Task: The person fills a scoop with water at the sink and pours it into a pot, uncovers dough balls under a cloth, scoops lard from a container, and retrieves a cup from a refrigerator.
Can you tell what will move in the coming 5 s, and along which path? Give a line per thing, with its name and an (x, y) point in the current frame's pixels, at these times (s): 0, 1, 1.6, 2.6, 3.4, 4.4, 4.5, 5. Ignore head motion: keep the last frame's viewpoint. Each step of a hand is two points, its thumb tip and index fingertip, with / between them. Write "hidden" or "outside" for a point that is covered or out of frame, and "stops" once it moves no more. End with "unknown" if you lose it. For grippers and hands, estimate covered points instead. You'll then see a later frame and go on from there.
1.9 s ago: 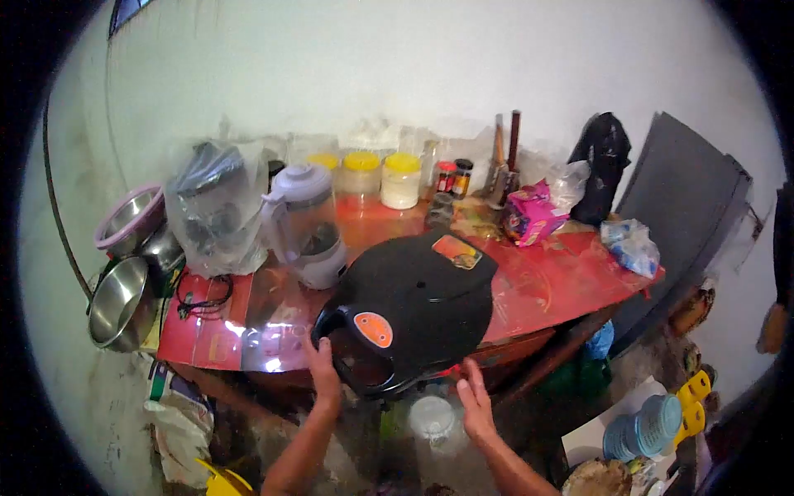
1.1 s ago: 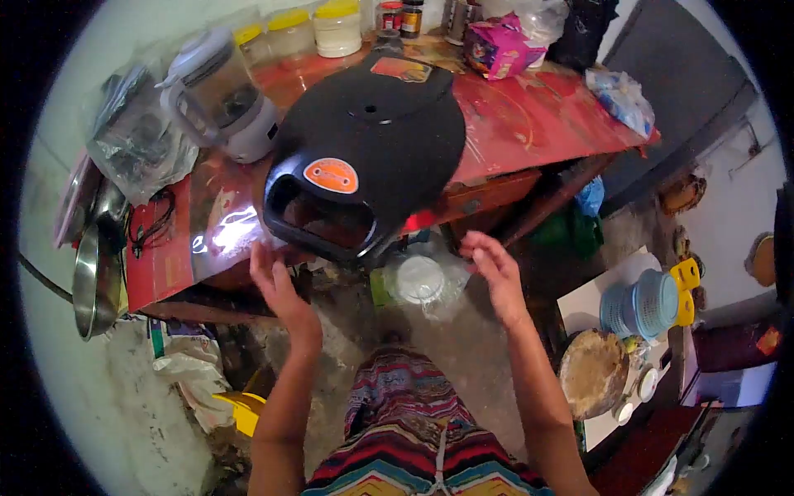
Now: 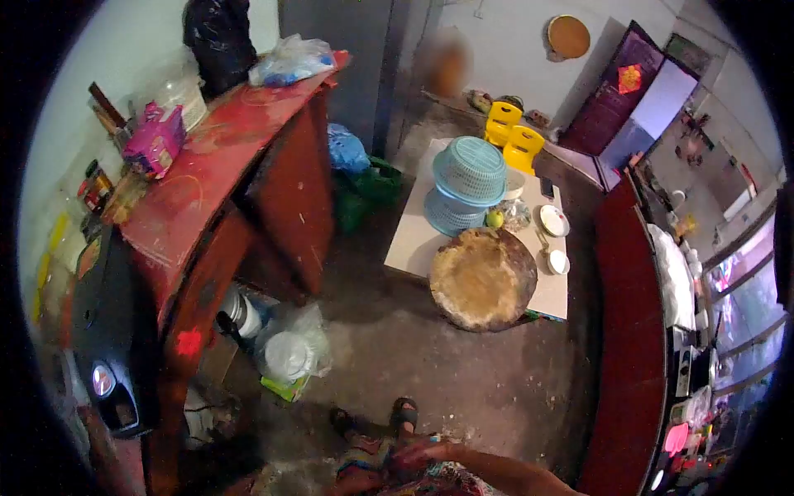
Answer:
clear plastic cover bag: (300, 347) (300, 347) (295, 347) (258, 368) (261, 359) (266, 354) stops
white round bucket lid: (287, 356) (287, 356) (287, 356) (288, 354) (288, 352) (263, 372) stops
left hand: (381, 476)/(382, 477) (319, 376)/(313, 370) (275, 369)/(266, 366) (280, 404)/(271, 403) (278, 386)/(273, 388) (272, 392)/(268, 393) stops
right hand: (408, 459)/(411, 458) (357, 373)/(355, 369) (322, 350)/(322, 350) (310, 350)/(314, 347) (305, 339)/(308, 334) (300, 353)/(300, 348) (302, 345)/(301, 341) (303, 361)/(298, 355)

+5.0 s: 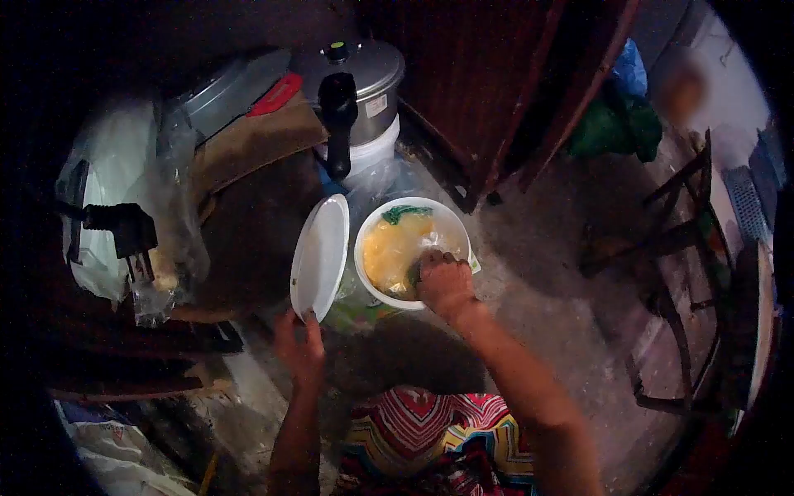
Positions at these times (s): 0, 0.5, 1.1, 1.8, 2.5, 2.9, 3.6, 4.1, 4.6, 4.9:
white round bucket lid: (320, 258) (322, 263) (318, 269) (315, 272) (402, 247) (405, 265) (411, 260) stops
left hand: (307, 314)/(299, 310) (312, 318)/(304, 313) (308, 326)/(299, 320) (308, 333)/(299, 327) (402, 319)/(400, 298) (467, 315)/(474, 292) (650, 343)/(646, 340) unknown
right hand: (427, 282)/(427, 264) (413, 286)/(416, 263) (408, 283)/(413, 265) (402, 275)/(403, 248) (467, 309)/(468, 283) (493, 295)/(491, 278) (557, 393)/(556, 370) unknown

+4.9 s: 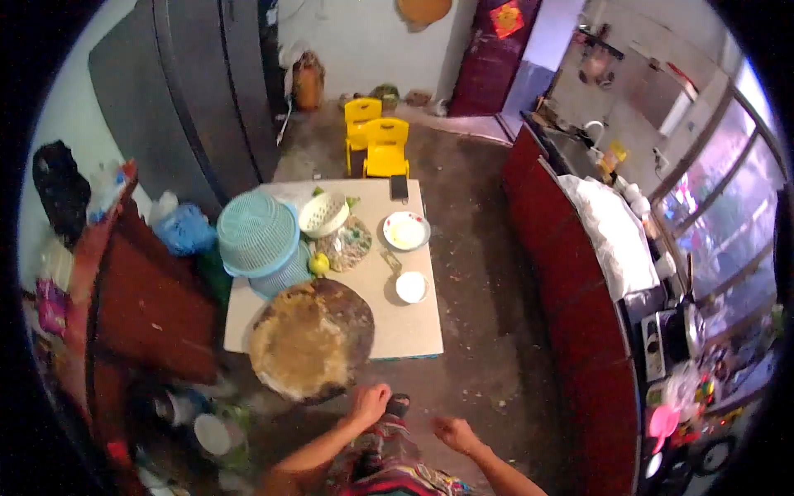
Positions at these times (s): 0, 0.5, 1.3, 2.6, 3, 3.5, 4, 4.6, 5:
large translucent plastic bag: (290, 196) (290, 196) (290, 196) (290, 196) (265, 209) (261, 188) stops
grey refrigerator door with display panel: (248, 87) (248, 87) (248, 87) (248, 87) (248, 87) (248, 87) (239, 35) (239, 39) (255, 27)
left hand: (389, 394)/(387, 393) (494, 306)/(491, 310) (458, 187)/(456, 191) (307, 173)/(294, 171) (287, 206)/(286, 209) (272, 163)/(266, 167) (232, 68)/(226, 63) (229, 71)/(223, 66) (239, 69)/(235, 67)
right hand: (436, 430)/(434, 424) (505, 321)/(500, 322) (470, 182)/(465, 185) (365, 122)/(363, 126) (305, 112)/(304, 116) (269, 83)/(267, 85) (234, 74)/(231, 74) (228, 90)/(227, 91) (268, 68)/(265, 67)

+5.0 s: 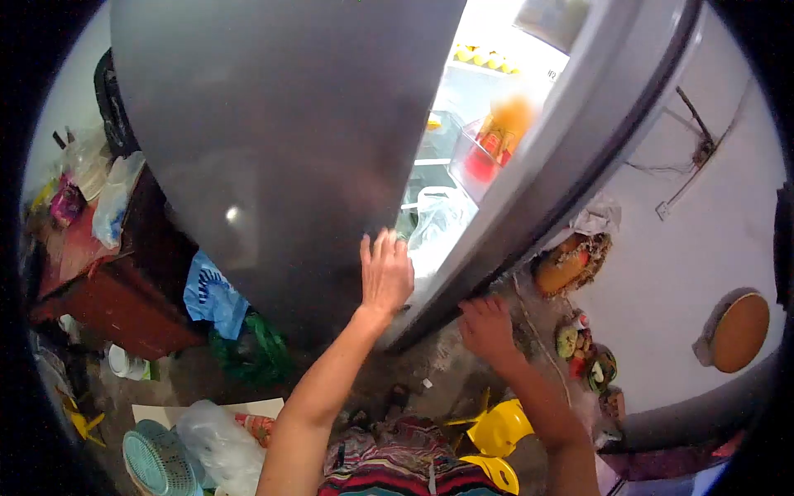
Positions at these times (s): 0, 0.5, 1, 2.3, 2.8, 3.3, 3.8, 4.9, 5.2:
grey refrigerator door with display panel: (564, 174) (621, 235) (634, 242) (634, 242) (634, 242) (634, 242) (634, 242) (585, 295) (486, 216)
white plastic shopping bag with food: (437, 232) (437, 232) (538, 287) (543, 261) (548, 252) (552, 251) (552, 267) (519, 297) hidden
small translucent plastic cup: hidden hidden hidden hidden hidden hidden (541, 270) (510, 362) (511, 407)
left hand: (404, 259)/(401, 244) (470, 319)/(464, 320) (497, 317)/(500, 311) (533, 299)/(540, 297) (525, 289)/(539, 282) (538, 237)/(531, 213) (540, 273)/(534, 266) (508, 358)/(513, 349) (514, 407)/(513, 408)
right hand: (466, 321)/(470, 306) (531, 350)/(552, 333) (560, 358)/(564, 357) (557, 297)/(553, 295) (572, 300)/(573, 295) (530, 318)/(550, 299) (535, 306)/(539, 298) (556, 350)/(549, 351) (497, 436)/(500, 435)

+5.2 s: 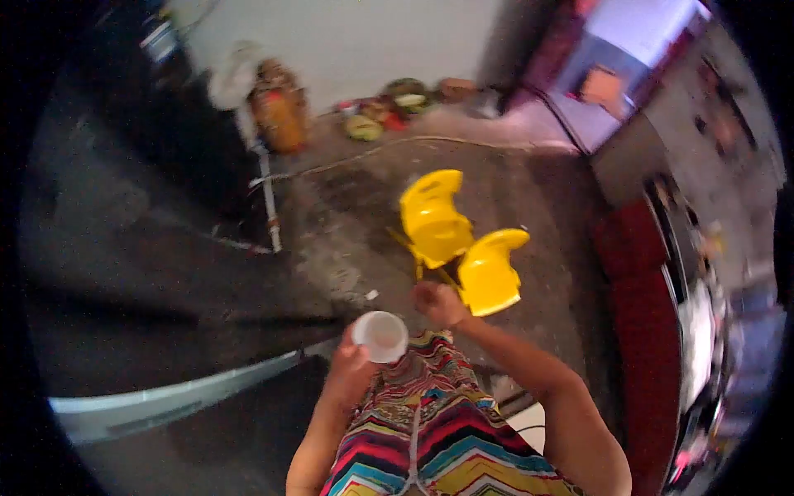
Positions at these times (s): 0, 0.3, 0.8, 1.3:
small translucent plastic cup: (380, 337) (476, 299) (578, 278) (632, 253)
left hand: (377, 347)/(384, 321) (464, 299)/(472, 295) (579, 273)/(573, 268) (634, 247)/(628, 250)
right hand: (425, 303)/(424, 297) (503, 343)/(499, 340) (560, 337)/(564, 326) (645, 292)/(641, 289)

